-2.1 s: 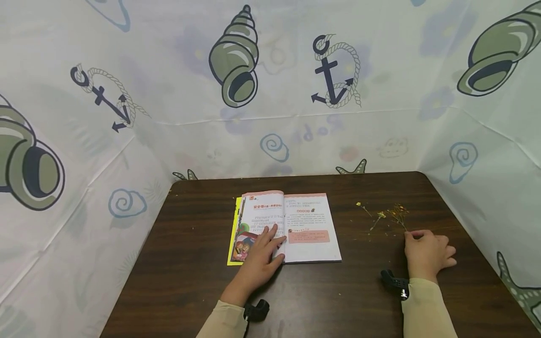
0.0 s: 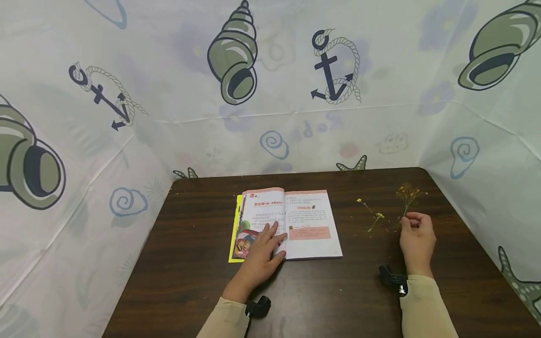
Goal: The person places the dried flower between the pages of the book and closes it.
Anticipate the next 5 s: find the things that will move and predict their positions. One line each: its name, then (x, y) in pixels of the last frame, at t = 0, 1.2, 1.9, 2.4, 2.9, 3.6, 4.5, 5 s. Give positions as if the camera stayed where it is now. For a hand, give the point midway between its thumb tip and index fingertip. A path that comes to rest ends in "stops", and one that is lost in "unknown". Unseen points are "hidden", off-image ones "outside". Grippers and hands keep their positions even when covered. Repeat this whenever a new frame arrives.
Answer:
branched dried flower sprig: (407, 198) (343, 204) (302, 221) (298, 223) (299, 222) (297, 218) stops
right hand: (397, 215) (339, 221) (299, 238) (297, 238) (298, 241) (292, 242) (293, 241) (304, 235)

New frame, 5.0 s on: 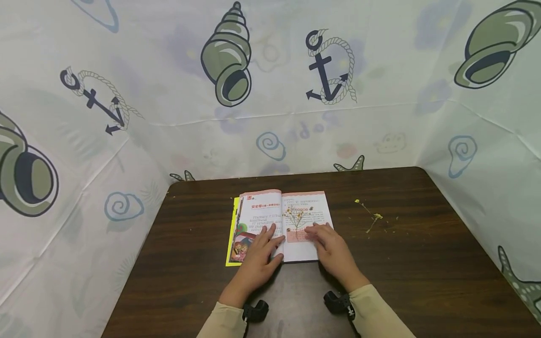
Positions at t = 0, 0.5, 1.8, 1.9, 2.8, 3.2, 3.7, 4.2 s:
right hand: (301, 237) (317, 240) (319, 239) (319, 239) (327, 224) (324, 236) (321, 232) (288, 243)

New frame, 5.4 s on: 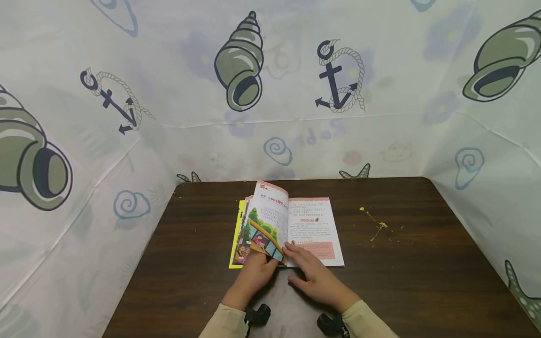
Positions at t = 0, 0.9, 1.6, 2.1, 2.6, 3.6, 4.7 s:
left hand: (271, 248) (281, 251) (280, 252) (280, 256) (282, 257) stops
right hand: (279, 263) (276, 273) (278, 271) (304, 269) (364, 242) (366, 240) (379, 244)

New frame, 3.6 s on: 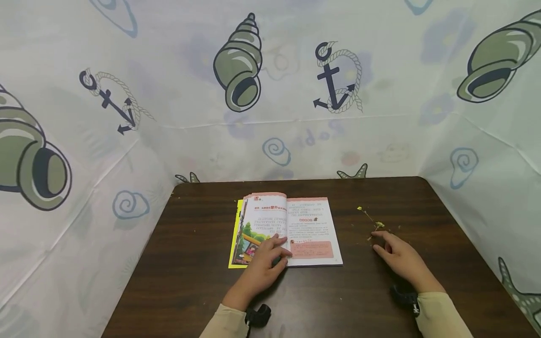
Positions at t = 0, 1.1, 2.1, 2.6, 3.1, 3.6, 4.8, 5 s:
yellow dried flower with stem: (376, 229) (372, 238) (375, 241) (369, 235) (371, 236) (366, 230) (294, 233) (294, 234)
right hand: (364, 239) (377, 243) (380, 242) (373, 240) (375, 241) (367, 237) (293, 237) (290, 244)

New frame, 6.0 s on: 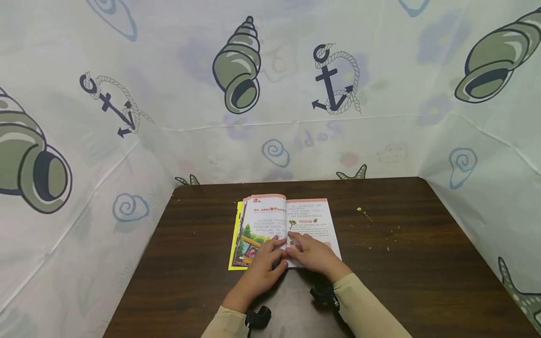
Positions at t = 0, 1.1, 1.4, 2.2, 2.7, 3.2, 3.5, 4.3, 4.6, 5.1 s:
right hand: (280, 241) (328, 248) (328, 250) (328, 250) (327, 250) (327, 245) (327, 246) (323, 235) (310, 243) (292, 270)

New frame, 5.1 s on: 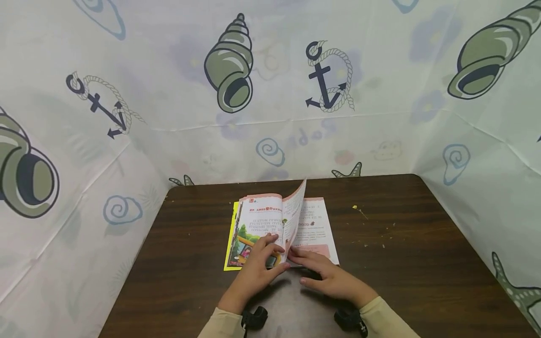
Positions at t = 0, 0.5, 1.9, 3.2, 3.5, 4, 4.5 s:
left hand: (281, 259) (271, 254) (267, 249) (272, 248) stops
right hand: (288, 270) (287, 276) (292, 271) (310, 250) (310, 250) (336, 226) (362, 207)

